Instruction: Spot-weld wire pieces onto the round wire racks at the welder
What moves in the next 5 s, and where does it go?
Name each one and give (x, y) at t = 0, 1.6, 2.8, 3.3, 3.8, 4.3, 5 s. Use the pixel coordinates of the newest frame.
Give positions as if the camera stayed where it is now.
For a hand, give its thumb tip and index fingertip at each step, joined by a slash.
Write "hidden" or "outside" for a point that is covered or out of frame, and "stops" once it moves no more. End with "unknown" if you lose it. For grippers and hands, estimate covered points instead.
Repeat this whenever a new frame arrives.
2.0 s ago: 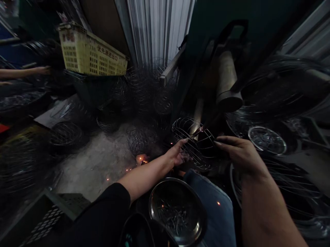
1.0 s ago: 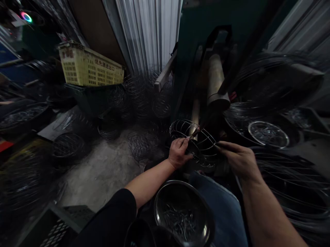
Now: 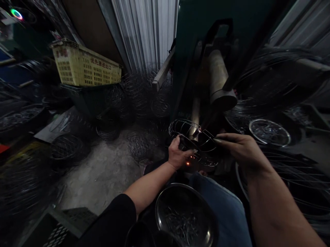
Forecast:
round wire rack: (194, 142) (196, 146) (195, 145) (201, 146) (198, 145) (201, 144) (197, 144)
left hand: (196, 152)/(184, 136) (191, 145)/(186, 144) (184, 142)/(187, 149) (194, 154)/(192, 140) (190, 149)/(188, 135) (193, 150)/(189, 135) (192, 150)/(184, 137)
right hand: (209, 140)/(213, 138) (213, 140)/(215, 136) (212, 141)/(214, 135) (222, 157)/(226, 152) (211, 140)/(215, 138) (221, 146)/(222, 143) (209, 141)/(211, 138)

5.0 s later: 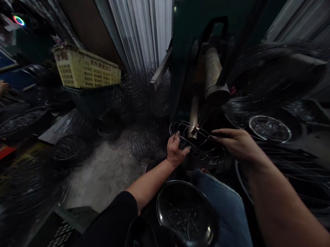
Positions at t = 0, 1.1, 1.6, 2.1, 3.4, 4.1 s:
round wire rack: (196, 142) (116, 156) hidden hidden hidden hidden
round wire rack: (290, 175) (290, 175) (290, 175) (290, 175) hidden (240, 169)
left hand: (191, 148)/(183, 135) (110, 162)/(107, 162) unknown

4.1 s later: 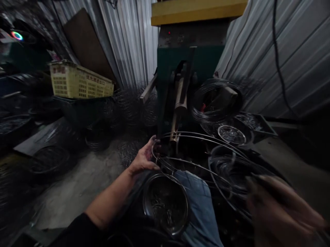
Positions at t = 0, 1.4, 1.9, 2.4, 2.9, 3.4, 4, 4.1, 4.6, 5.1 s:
round wire rack: (204, 161) (162, 145) (171, 133) (167, 131) (164, 134) (161, 137) (164, 129) (165, 128) (161, 126) (162, 123)
short wire piece: hidden hidden hidden hidden hidden (166, 195) (181, 154) (180, 148) (173, 145) (174, 141)
left hand: (158, 166)/(155, 138) (154, 136)/(152, 135) (161, 132)/(156, 131) (159, 132)/(154, 131) (156, 133)/(154, 133) (157, 136)/(152, 134) (159, 132)/(152, 129) (159, 132)/(151, 128) (157, 130)/(151, 128) (157, 127)/(152, 126)

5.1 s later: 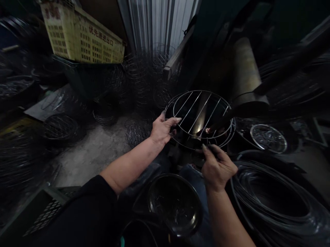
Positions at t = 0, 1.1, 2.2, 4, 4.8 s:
round wire rack: (200, 119) (200, 120) (203, 117) hidden (203, 126)
right hand: (204, 144)/(206, 145) (204, 143)/(204, 142) (205, 141)/(203, 140) (167, 206)/(163, 205) (188, 202)/(190, 197)

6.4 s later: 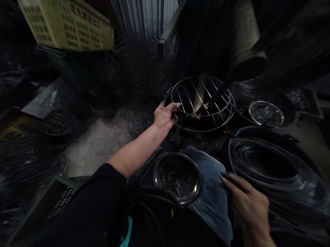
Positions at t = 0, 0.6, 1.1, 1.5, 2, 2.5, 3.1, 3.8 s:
round wire rack: (200, 103) (197, 96) (198, 93) stops
short wire piece: (221, 175) (198, 114) (200, 112) (200, 114) (199, 113) (200, 112) stops
left hand: (182, 102)/(170, 102) (183, 98)/(171, 97) (183, 96)/(172, 94) stops
right hand: (219, 173)/(224, 171) (201, 115)/(200, 115) (201, 114)/(201, 115) (202, 116)/(202, 118) (201, 115)/(202, 117) (202, 114)/(203, 116) (202, 114)/(201, 115) (202, 113)/(201, 114)

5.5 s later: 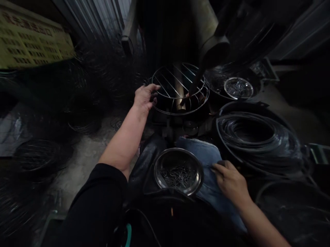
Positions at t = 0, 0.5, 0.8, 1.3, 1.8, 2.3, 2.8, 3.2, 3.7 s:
round wire rack: (180, 88) (177, 92) (179, 93) (181, 89) (181, 89) (183, 89) (181, 93) (179, 95) (182, 99)
short wire piece: (209, 167) (217, 164) (196, 118) (189, 106) (188, 104) (189, 103) hidden hidden hidden
left hand: (161, 85)/(151, 86) (160, 93)/(149, 95) (165, 96)/(152, 97) (165, 93)/(154, 95) (165, 90)/(152, 87) (166, 89)/(155, 88) unknown
right hand: (219, 170)/(212, 167) (219, 166)/(213, 165) (200, 118)/(194, 117) (191, 107)/(192, 108) (189, 104)/(190, 105) (189, 103)/(190, 104) (178, 171)/(173, 172) (183, 171)/(178, 172) (209, 146)/(212, 144)

